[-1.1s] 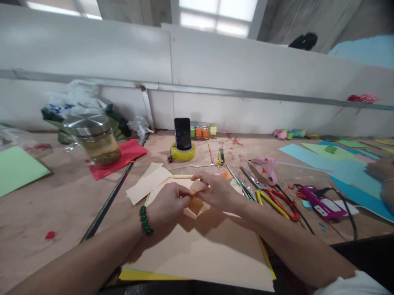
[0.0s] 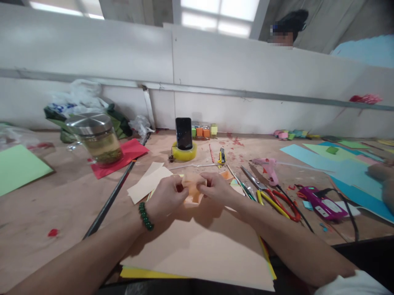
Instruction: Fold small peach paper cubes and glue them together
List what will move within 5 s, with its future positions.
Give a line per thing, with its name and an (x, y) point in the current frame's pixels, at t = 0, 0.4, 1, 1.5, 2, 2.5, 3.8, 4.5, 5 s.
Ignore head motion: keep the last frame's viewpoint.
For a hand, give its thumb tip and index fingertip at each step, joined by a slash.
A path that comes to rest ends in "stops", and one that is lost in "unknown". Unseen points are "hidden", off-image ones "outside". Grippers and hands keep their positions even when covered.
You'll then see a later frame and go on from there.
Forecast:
left hand: (186, 188)/(187, 195) (182, 184)/(182, 190) (186, 187)/(186, 191) (193, 190)/(190, 197) (189, 191)/(189, 195) (190, 183)/(190, 189) (193, 193)/(191, 198) (190, 187)/(187, 197) (190, 184)/(184, 195)
right hand: (200, 187)/(201, 189) (194, 184)/(196, 183) (193, 189)/(190, 190) (196, 189)/(195, 191) (196, 187)/(192, 190) (196, 183)/(194, 183) (192, 191)/(198, 192) (191, 193)/(197, 187) (198, 192)/(195, 191)

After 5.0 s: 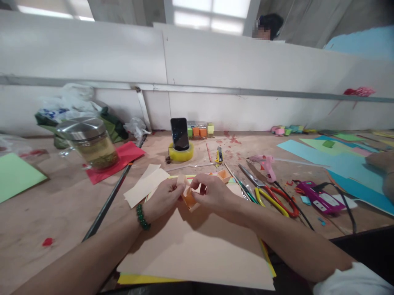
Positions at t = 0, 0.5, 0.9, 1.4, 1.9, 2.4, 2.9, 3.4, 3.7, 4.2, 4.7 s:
small peach paper box: (190, 197) (191, 197) (192, 199) (193, 197) (194, 197) (193, 200) (188, 193) (188, 194) (188, 196) (182, 190) (186, 194)
left hand: (186, 185)/(181, 197) (188, 189)/(177, 196) (191, 188)/(183, 201) (194, 194)/(198, 196) (191, 195)/(192, 202) (193, 191)/(191, 203) (187, 189)/(190, 193) (191, 192)/(186, 200) (189, 192)/(186, 201) (186, 186)/(186, 193) (188, 188)/(187, 191)
right hand: (196, 193)/(193, 192) (197, 192)/(191, 194) (193, 196)/(189, 199) (194, 193)/(190, 196) (193, 189)/(189, 193) (194, 192)/(193, 191) (193, 190)/(193, 190) (192, 188)/(193, 189) (191, 187)/(191, 188) stops

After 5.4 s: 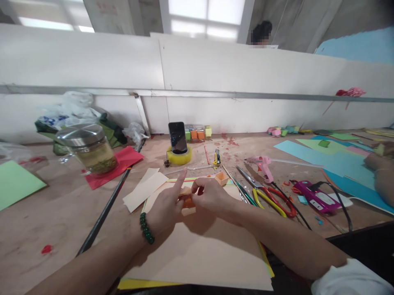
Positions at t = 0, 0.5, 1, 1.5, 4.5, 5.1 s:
left hand: (182, 197)/(188, 169) (181, 197)/(188, 201) (183, 200)/(187, 206) (182, 199)/(187, 206) (198, 214)/(200, 178) (188, 209)/(197, 180)
right hand: (193, 197)/(192, 198) (195, 192)/(194, 195) (194, 194)/(193, 196) (186, 194)/(189, 196) (198, 189)/(193, 195) (196, 189)/(195, 197)

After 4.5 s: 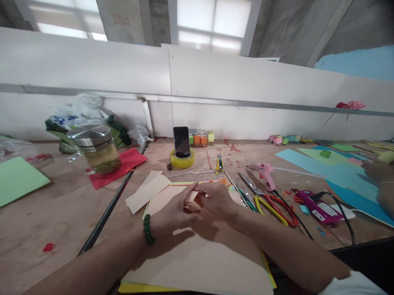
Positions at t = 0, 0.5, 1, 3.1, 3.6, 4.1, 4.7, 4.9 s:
small peach paper box: (194, 202) (193, 202) (194, 202) (191, 196) (189, 196) (181, 184) (174, 184) (175, 184)
left hand: (201, 219)/(203, 183) (191, 213)/(200, 185) (188, 213)/(202, 182) (193, 203)/(195, 183) (192, 202)/(195, 182) (189, 190)/(183, 171) (188, 189)/(179, 167) (188, 190)/(178, 166)

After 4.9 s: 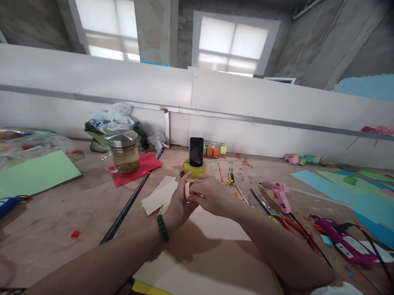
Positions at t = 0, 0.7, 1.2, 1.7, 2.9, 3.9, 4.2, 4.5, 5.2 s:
small peach paper box: (191, 190) (197, 194) (198, 197) (197, 197) (197, 198) (197, 200) (197, 200) (197, 200) (194, 197)
left hand: (203, 198)/(195, 173) (205, 201)/(197, 175) (205, 203)/(201, 177) (204, 203)/(201, 179) (203, 206)/(196, 174) (204, 207)/(200, 179) unknown
right hand: (188, 198)/(192, 202) (198, 184)/(195, 192) (200, 186)/(195, 193) (198, 185)/(199, 193) (198, 190)/(194, 194) (198, 188)/(200, 194) (197, 188)/(199, 194) (198, 192)/(195, 194) (195, 187)/(195, 187)

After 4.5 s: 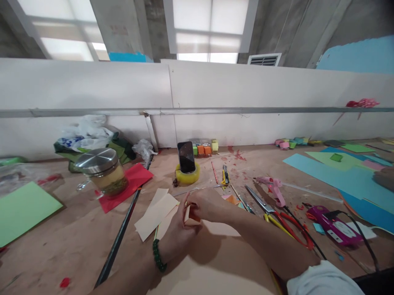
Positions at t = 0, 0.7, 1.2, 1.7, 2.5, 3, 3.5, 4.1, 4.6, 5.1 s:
small peach paper box: (193, 215) (189, 212) (186, 209) (188, 206) (236, 215) stops
peach paper strip: (156, 216) (156, 216) (156, 216) (156, 216) (156, 216) (158, 203) (216, 272) (207, 258) (205, 254) (204, 255)
left hand: (197, 226)/(193, 191) (196, 221)/(186, 191) (193, 221)/(185, 191) (194, 212)/(198, 198) (167, 196)/(168, 191) (153, 218)/(161, 214) (195, 277)/(209, 269) (183, 259)/(182, 280) (182, 248)/(177, 268) (181, 249)/(179, 268)
right hand: (193, 207)/(190, 209) (188, 204)/(189, 202) (183, 216)/(185, 221) (196, 206)/(197, 213) (250, 219)/(234, 221) (254, 238)/(239, 236) (223, 270)/(221, 273) (230, 247)/(230, 256) (226, 243)/(229, 253) (226, 241)/(228, 251)

